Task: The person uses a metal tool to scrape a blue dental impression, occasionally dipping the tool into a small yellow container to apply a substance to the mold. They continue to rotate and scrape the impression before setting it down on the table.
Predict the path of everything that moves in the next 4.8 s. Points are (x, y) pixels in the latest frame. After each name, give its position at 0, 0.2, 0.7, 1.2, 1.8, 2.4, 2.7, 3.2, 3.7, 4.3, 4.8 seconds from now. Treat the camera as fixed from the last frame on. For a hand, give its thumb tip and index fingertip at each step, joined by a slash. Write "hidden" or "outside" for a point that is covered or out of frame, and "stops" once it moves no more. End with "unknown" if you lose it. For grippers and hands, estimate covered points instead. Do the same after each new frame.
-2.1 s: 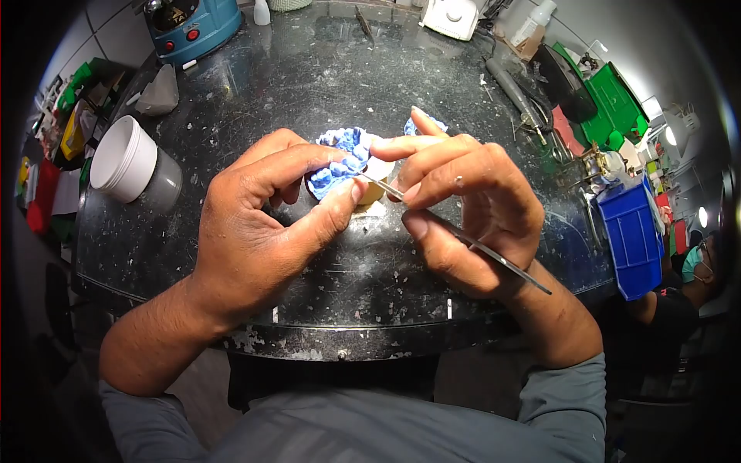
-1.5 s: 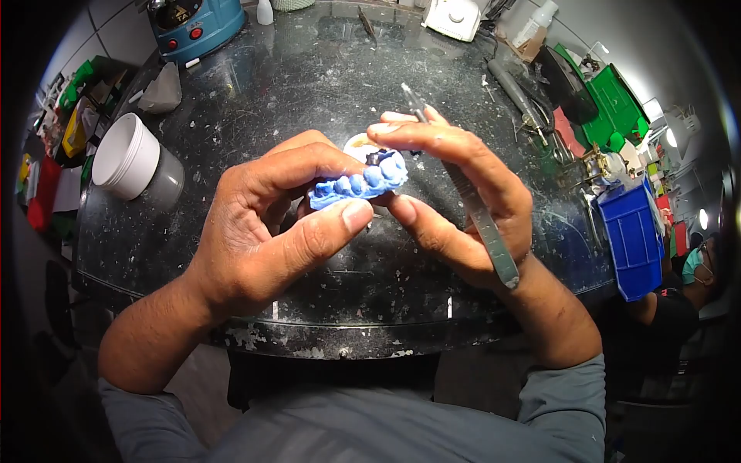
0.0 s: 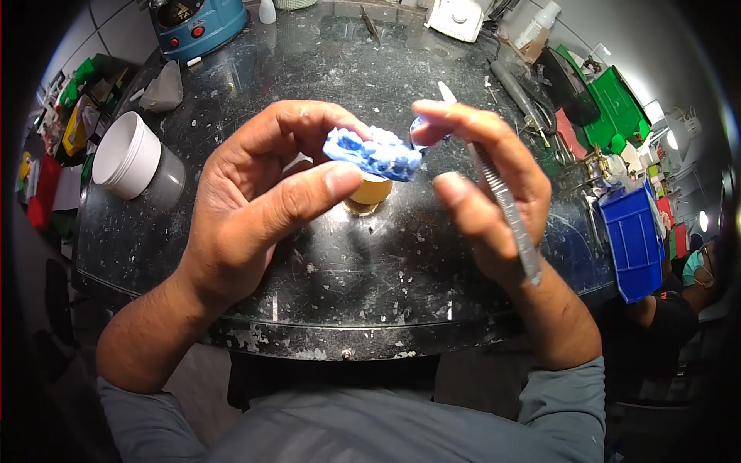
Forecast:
large blue dental arch model: (373, 154) (360, 147) (356, 150) (334, 167) (323, 196) (284, 180) (297, 173) (320, 174) (346, 184) (363, 186) (363, 190)
metal scalpel: (496, 185) (534, 201) (466, 160) (497, 157) (471, 157) (473, 141) (468, 143) (463, 145) (463, 199) (467, 214) (465, 214)
left hand: (340, 179)/(353, 127) (319, 164)/(346, 112) (312, 153)/(353, 97) (306, 136)/(361, 107) (307, 126)/(379, 138) (282, 123)/(329, 146) (280, 136)/(333, 138) (306, 150)/(343, 140) (332, 176)/(366, 136) (348, 190)/(377, 133) (344, 191)/(377, 135)
right hand: (443, 178)/(431, 111) (474, 141)/(445, 88) (432, 153)/(436, 121) (458, 150)/(461, 116) (431, 152)/(426, 129) (438, 137)/(411, 139) (430, 141)/(405, 145) (428, 142)/(403, 150) (425, 208)/(432, 153) (424, 209)/(445, 180) (420, 205)/(439, 184)

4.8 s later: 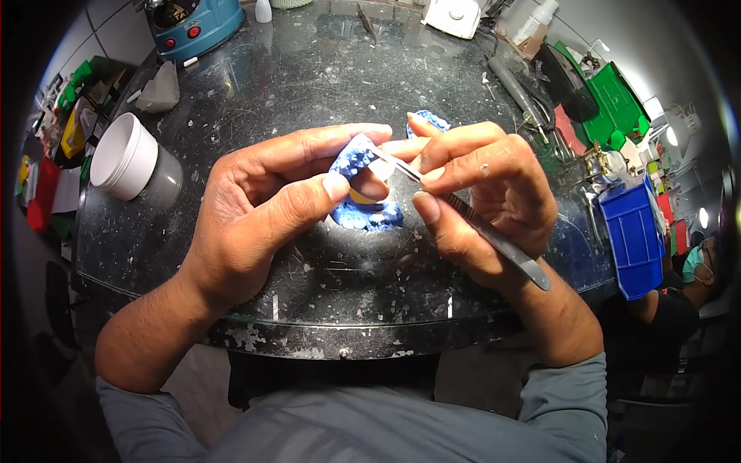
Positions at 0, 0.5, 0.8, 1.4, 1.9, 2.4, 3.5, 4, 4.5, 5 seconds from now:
large blue dental arch model: (357, 188) (359, 187) (357, 184) (360, 181) (362, 172) (362, 171) (354, 163) (353, 178) (341, 170) (348, 173)
metal scalpel: (461, 211) (461, 210) (469, 210) (469, 212) (474, 212) (474, 211) (473, 213) (471, 215) (487, 193) (470, 212)
left hand: (336, 189)/(371, 132) (336, 187)/(372, 131) (333, 184)/(366, 134) (339, 183)/(369, 127) (345, 187)/(375, 125) (344, 187)/(374, 126) (347, 197)/(371, 131) (339, 192)/(376, 138) (307, 130)/(346, 97) (310, 128)/(356, 116)
right hand: (415, 202)/(434, 181) (417, 202)/(435, 175) (423, 204)/(443, 179) (424, 200)/(445, 174) (423, 198)/(445, 168) (432, 198)/(450, 173) (435, 210)/(454, 178) (435, 207)/(449, 178) (454, 176)/(470, 145) (429, 188)/(440, 159)

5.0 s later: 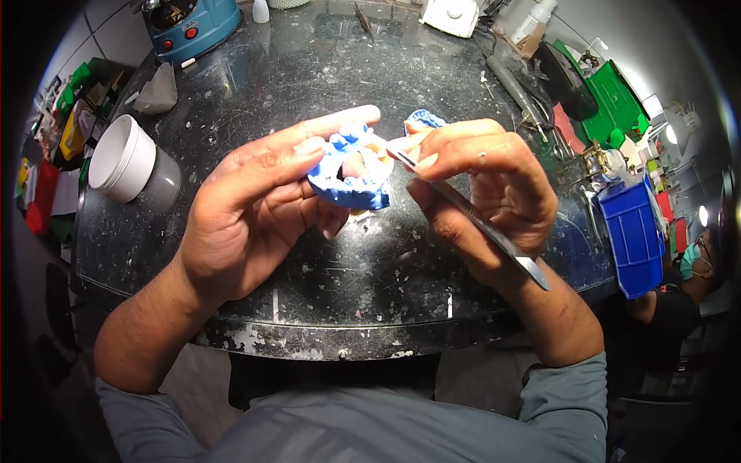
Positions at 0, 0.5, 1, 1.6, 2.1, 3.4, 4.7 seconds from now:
large blue dental arch model: (345, 174) (308, 151) (287, 138) (329, 146) (329, 146) (360, 167) (363, 174)
metal scalpel: (468, 212) (503, 130) (462, 137) (460, 144) (456, 144) (463, 223) (457, 228)
left hand: (306, 128)/(352, 116) (280, 102)/(347, 126) (244, 114)/(327, 116) (278, 122)/(337, 128) (279, 123)/(335, 129) (320, 167)/(353, 120) (324, 178)/(351, 124)
right hand: (426, 188)/(437, 158) (478, 110)/(449, 103) (438, 126)/(415, 137) (431, 134)/(407, 145) (435, 129)/(410, 148) (415, 203)/(447, 177) (420, 209)/(446, 190)

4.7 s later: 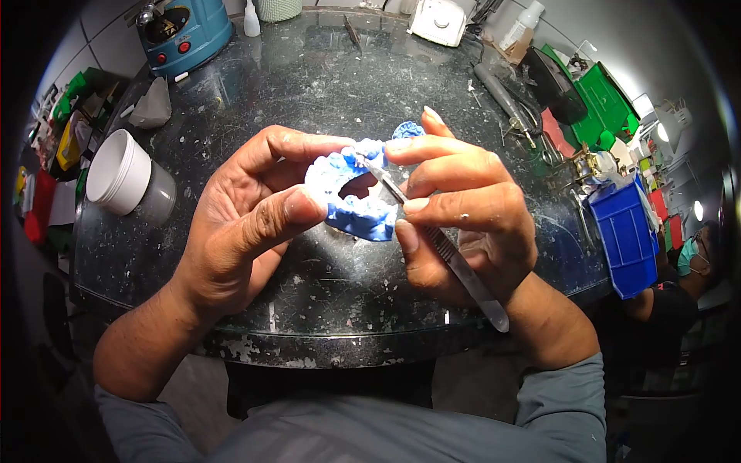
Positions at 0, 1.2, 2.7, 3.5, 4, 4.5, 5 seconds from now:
large blue dental arch model: (345, 191) (301, 174) (302, 228) (307, 224) (306, 222) (310, 223) (296, 185)
metal scalpel: (437, 240) (427, 252) (400, 285) (403, 279) (416, 273) (423, 267) (411, 260)
left hand: (306, 198)/(336, 141) (247, 134)/(330, 159) (274, 211)/(313, 196) (299, 211)/(310, 165) (297, 214)/(304, 169) (307, 221)/(311, 173) (253, 145)/(317, 183)
right hand: (402, 221)/(423, 204) (385, 237)/(402, 215) (366, 268)/(377, 273) (373, 262)/(371, 264) (379, 264)/(383, 253) (381, 264)/(387, 253) (377, 253)/(388, 230)

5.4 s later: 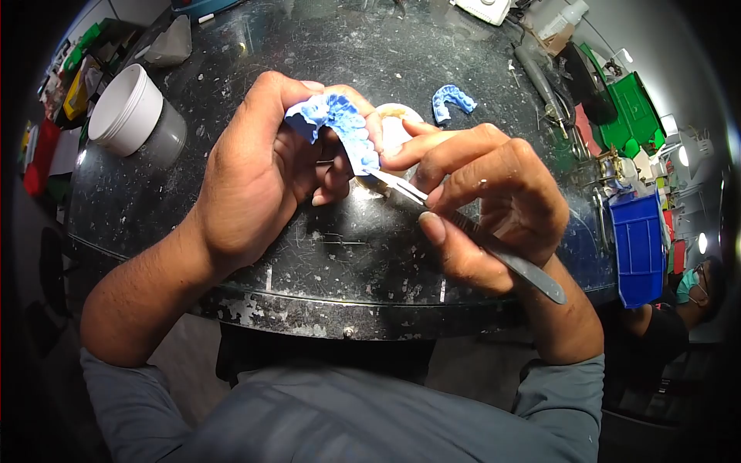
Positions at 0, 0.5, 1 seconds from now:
large blue dental arch model: (336, 125) (375, 98) (391, 132)
metal scalpel: (465, 228) (521, 195) (544, 188)
left hand: (292, 74)/(361, 131) (301, 40)/(381, 98) (398, 193)/(366, 63)
right hand: (425, 213)/(443, 192) (499, 180)/(521, 154) (524, 191)/(561, 168)

